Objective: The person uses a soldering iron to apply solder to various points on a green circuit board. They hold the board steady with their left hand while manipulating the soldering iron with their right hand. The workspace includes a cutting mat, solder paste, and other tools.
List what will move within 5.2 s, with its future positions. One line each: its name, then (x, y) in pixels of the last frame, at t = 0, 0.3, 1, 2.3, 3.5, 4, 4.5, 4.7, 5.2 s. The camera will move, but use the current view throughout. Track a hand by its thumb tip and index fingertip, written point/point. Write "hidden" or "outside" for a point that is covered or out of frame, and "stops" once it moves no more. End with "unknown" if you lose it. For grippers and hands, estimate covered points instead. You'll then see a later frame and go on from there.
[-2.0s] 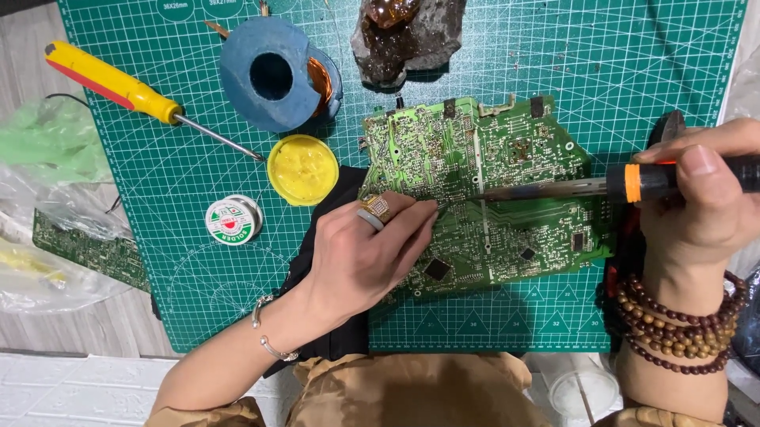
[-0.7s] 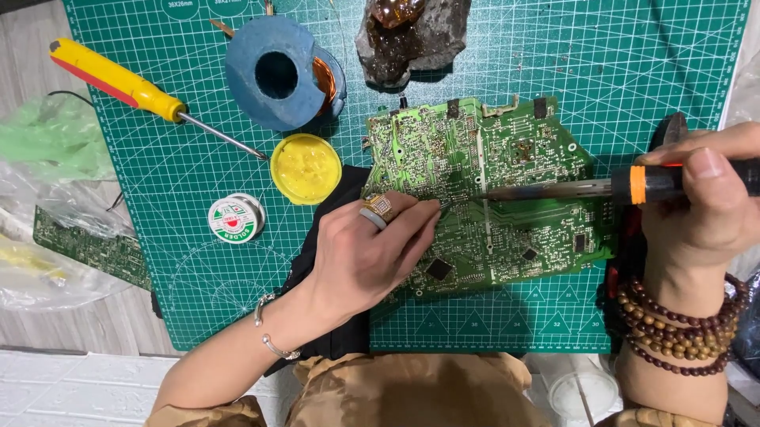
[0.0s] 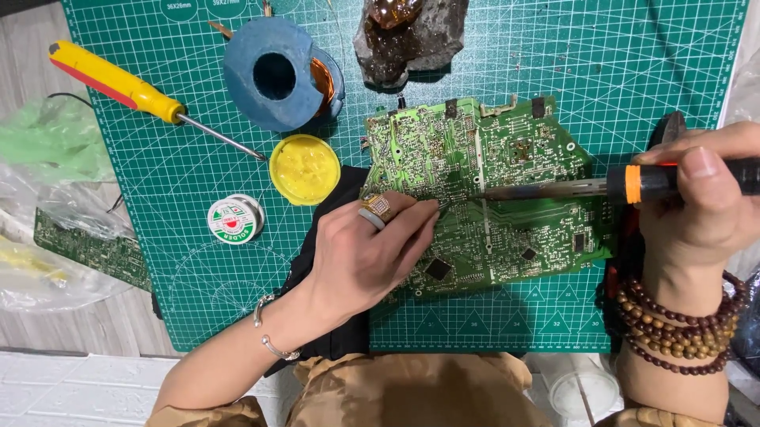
left hand: (432, 219)/(433, 206) (434, 220)/(432, 206) (433, 221)/(432, 205) (432, 220)/(433, 207) (433, 220)/(434, 206) (436, 224)/(436, 206) (443, 224)/(440, 208) (444, 225)/(445, 210) (451, 222)/(448, 212)
right hand: (690, 150)/(663, 154) (694, 150)/(662, 154) (693, 148)/(664, 155) (692, 150)/(667, 155) (689, 149)/(661, 154) (689, 151)/(657, 164) (687, 146)/(657, 159) (687, 145)/(653, 153) (684, 151)/(646, 160)

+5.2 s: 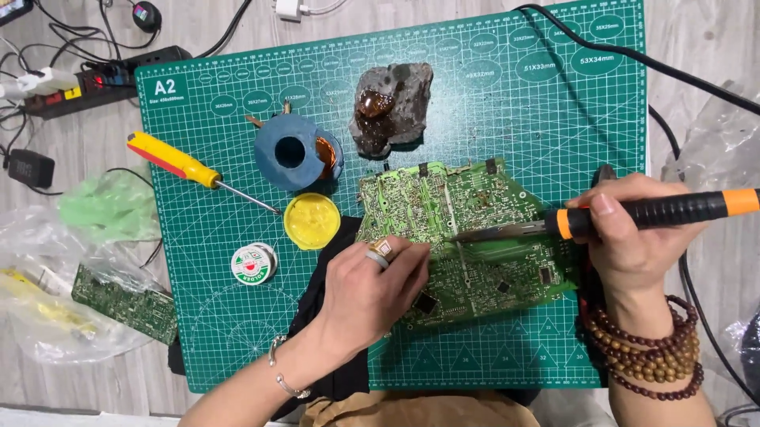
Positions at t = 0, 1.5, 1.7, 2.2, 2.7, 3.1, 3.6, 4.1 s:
black and orange soldering iron: (556, 224) (556, 226) (556, 227) (567, 226) stops
right hand: (599, 192)/(580, 202) (600, 196)/(583, 203) (600, 197)/(584, 203) (613, 195)/(595, 199) (614, 193)/(600, 198) stops

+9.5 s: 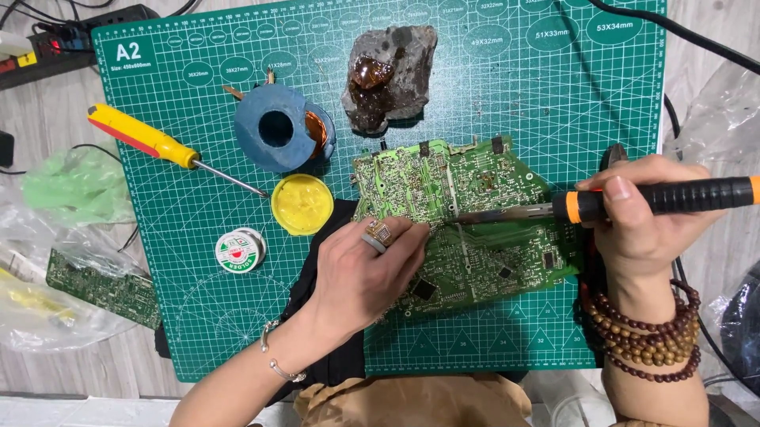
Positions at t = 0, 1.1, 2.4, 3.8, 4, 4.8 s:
black and orange soldering iron: (563, 208) (565, 207) (572, 215) (578, 211) stops
right hand: (614, 176)/(594, 185) (614, 176)/(596, 185) (623, 183)/(605, 185) (630, 177)/(609, 183) stops

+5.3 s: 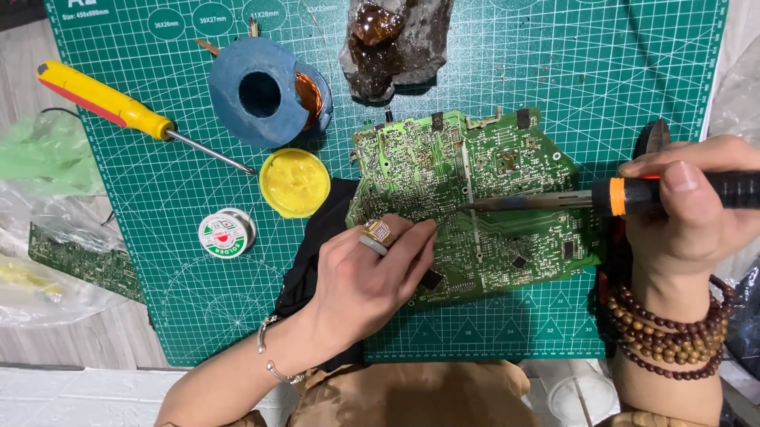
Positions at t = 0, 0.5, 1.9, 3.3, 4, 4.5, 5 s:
left hand: (430, 236)/(428, 223) (430, 233)/(428, 220) (424, 229)/(425, 213) (430, 229)/(429, 214) (428, 227)/(426, 223) (437, 216)/(429, 227) (438, 213)/(430, 227)
right hand: (676, 159)/(645, 165) (678, 159)/(647, 165) (672, 160)/(643, 163) (674, 163)/(642, 166) (659, 166)/(631, 169) stops

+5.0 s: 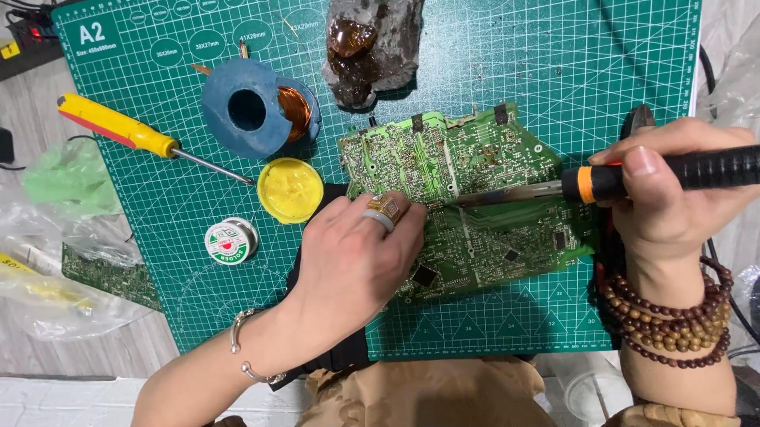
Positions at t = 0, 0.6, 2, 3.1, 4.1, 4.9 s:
left hand: (418, 208)/(412, 221) (418, 211)/(415, 215) (420, 222)/(418, 214) (421, 229)/(414, 217) (414, 219)/(422, 209) (401, 220)/(421, 207)

